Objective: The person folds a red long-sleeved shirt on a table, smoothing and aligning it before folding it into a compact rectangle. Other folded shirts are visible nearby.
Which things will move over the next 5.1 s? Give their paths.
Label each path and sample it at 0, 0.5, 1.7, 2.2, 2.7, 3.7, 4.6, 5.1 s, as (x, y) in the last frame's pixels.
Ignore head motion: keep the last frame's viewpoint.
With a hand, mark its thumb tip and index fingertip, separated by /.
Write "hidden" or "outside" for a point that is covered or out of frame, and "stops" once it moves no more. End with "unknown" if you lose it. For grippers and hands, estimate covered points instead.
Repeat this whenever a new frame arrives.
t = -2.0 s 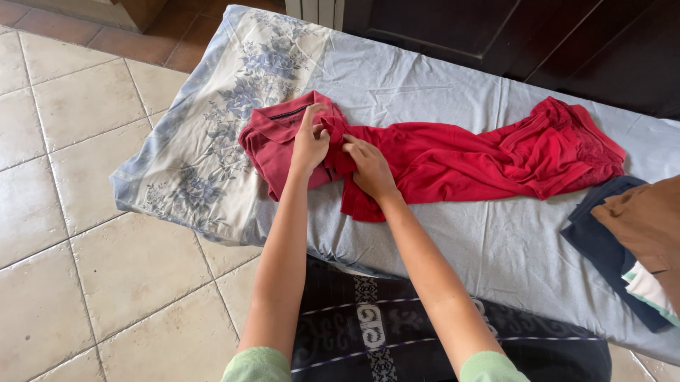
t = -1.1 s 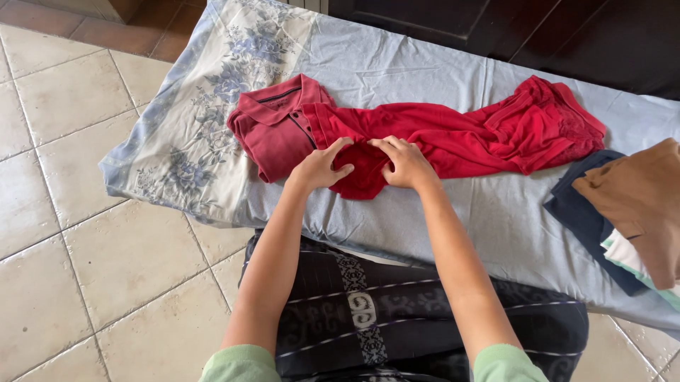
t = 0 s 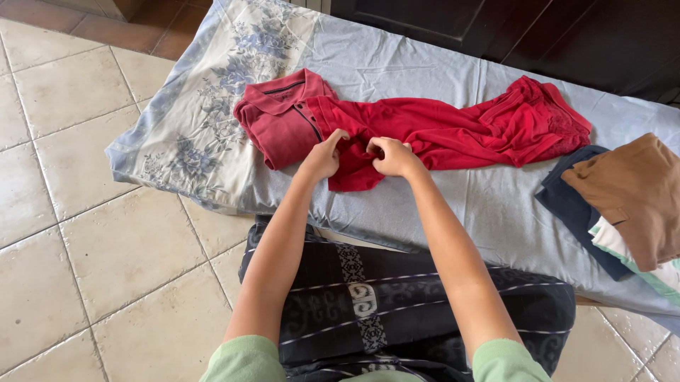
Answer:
left hand: (339, 151)/(351, 138) (353, 158)/(358, 124) (314, 140)/(316, 120) (320, 142)/(332, 132) (329, 152)/(331, 138) (352, 153)/(369, 141) (338, 160)/(343, 147) (333, 146)/(340, 136)
right hand: (375, 161)/(367, 150) (364, 161)/(359, 143) (334, 156)/(336, 133) (339, 158)/(330, 143) (335, 162)/(327, 132) (377, 160)/(379, 139) (361, 155)/(359, 148) (357, 155)/(354, 139)

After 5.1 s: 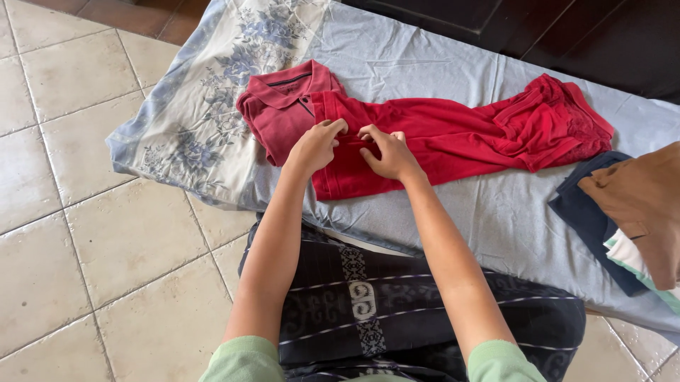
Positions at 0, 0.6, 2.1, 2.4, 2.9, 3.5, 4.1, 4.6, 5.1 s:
left hand: (337, 143)/(346, 132) (321, 158)/(344, 122) (331, 137)/(338, 120) (347, 145)/(354, 128) (369, 147)/(381, 130) (364, 143)/(369, 132) (349, 120)/(343, 104) (342, 119)/(337, 104) (376, 135)/(371, 117)
right hand: (363, 152)/(360, 135) (350, 152)/(348, 132) (352, 138)/(357, 128) (354, 148)/(356, 134) (385, 138)/(387, 134) (403, 140)/(407, 136) (369, 123)/(363, 107) (377, 116)/(376, 100) (398, 119)/(397, 102)

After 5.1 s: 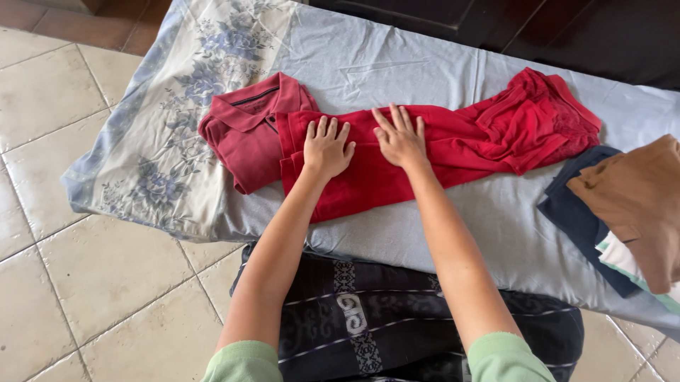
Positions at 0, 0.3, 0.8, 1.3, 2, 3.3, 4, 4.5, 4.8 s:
red long-sleeved shirt: (441, 146) (442, 150) (428, 151) (429, 148) (421, 154) (400, 156) (393, 159) (395, 159) (401, 158)
left hand: (354, 145)/(347, 125) (355, 146)/(348, 125) (311, 134)/(299, 119) (309, 135)/(307, 119) (293, 118)/(302, 103) (369, 146)/(358, 143) (441, 116)/(435, 105) (433, 103)/(431, 102) (439, 108)/(440, 97)
right hand: (376, 128)/(373, 109) (411, 135)/(408, 117) (366, 183)/(355, 172) (304, 212)/(294, 199) (295, 196)/(286, 193) (429, 173)/(424, 154) (451, 172)/(450, 149) (464, 167)/(462, 145) (469, 165)/(465, 142)

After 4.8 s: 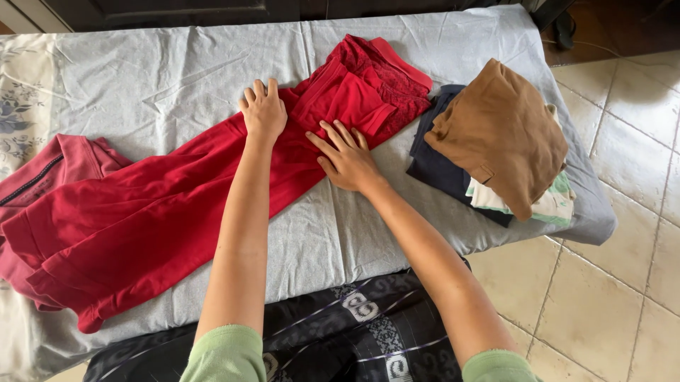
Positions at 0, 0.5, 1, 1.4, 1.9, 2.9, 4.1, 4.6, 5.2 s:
red long-sleeved shirt: (255, 172) (244, 177) (245, 177) (250, 175) (247, 170) (271, 159) (247, 168) (249, 170) (271, 154)
left hand: (277, 101)/(273, 90) (318, 86)/(308, 87) (332, 72)/(336, 53) (349, 71)/(362, 51) (350, 57)/(358, 37) (181, 181)/(172, 166) (100, 202)/(74, 179) (53, 195)/(64, 176) (126, 142)/(128, 121)
right hand: (319, 156)/(307, 134) (346, 148)/(337, 126) (349, 143)/(345, 119) (359, 137)/(363, 110) (365, 132)/(372, 106) (227, 177)/(227, 157) (130, 296)/(110, 288) (144, 254)/(131, 249) (224, 204)/(229, 204)

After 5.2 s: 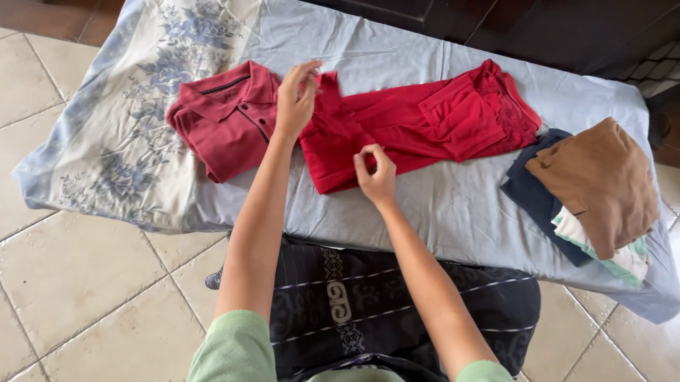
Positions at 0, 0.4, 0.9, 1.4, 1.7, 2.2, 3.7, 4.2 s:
red long-sleeved shirt: (414, 127) (420, 128) (414, 128) (413, 125) (422, 122) (438, 131) (443, 125) (440, 122)
left hand: (310, 80)/(323, 64) (320, 105)/(314, 84) (310, 109)/(324, 82) (334, 97)/(343, 73) (350, 78)/(354, 70) (397, 109)/(403, 92) (353, 120)/(357, 107) (352, 110)/(345, 94)
right hand: (358, 154)/(360, 156) (363, 162)/(365, 153) (363, 164)/(363, 148) (363, 154)/(365, 149) (386, 150)/(382, 147) (438, 161)/(433, 158) (397, 173)/(388, 150) (355, 186)/(362, 157)

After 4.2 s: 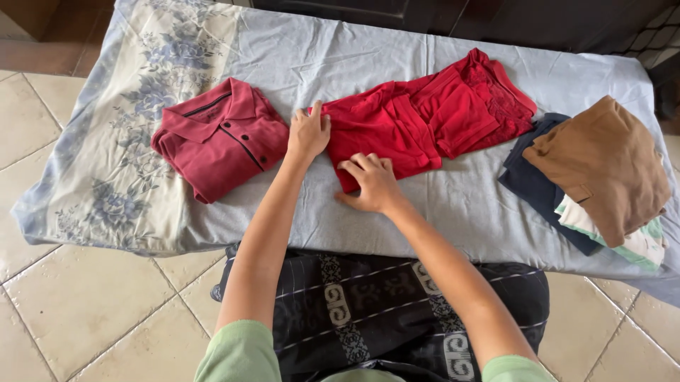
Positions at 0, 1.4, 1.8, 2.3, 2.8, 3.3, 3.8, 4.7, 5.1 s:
left hand: (328, 119)/(320, 104) (304, 137)/(308, 140) (326, 138)/(323, 128) (321, 125)/(318, 125) (323, 127)/(321, 122) (320, 128)/(318, 117) (321, 132)/(320, 125) (318, 135)/(317, 130) (348, 144)/(345, 119)
right hand: (337, 197)/(341, 166) (356, 211)/(357, 208) (358, 213)/(354, 205) (360, 213)/(357, 207) (370, 191)/(359, 181) (349, 141)/(336, 124) (341, 125)/(344, 121) (357, 107)/(371, 101) (351, 121)/(346, 99)

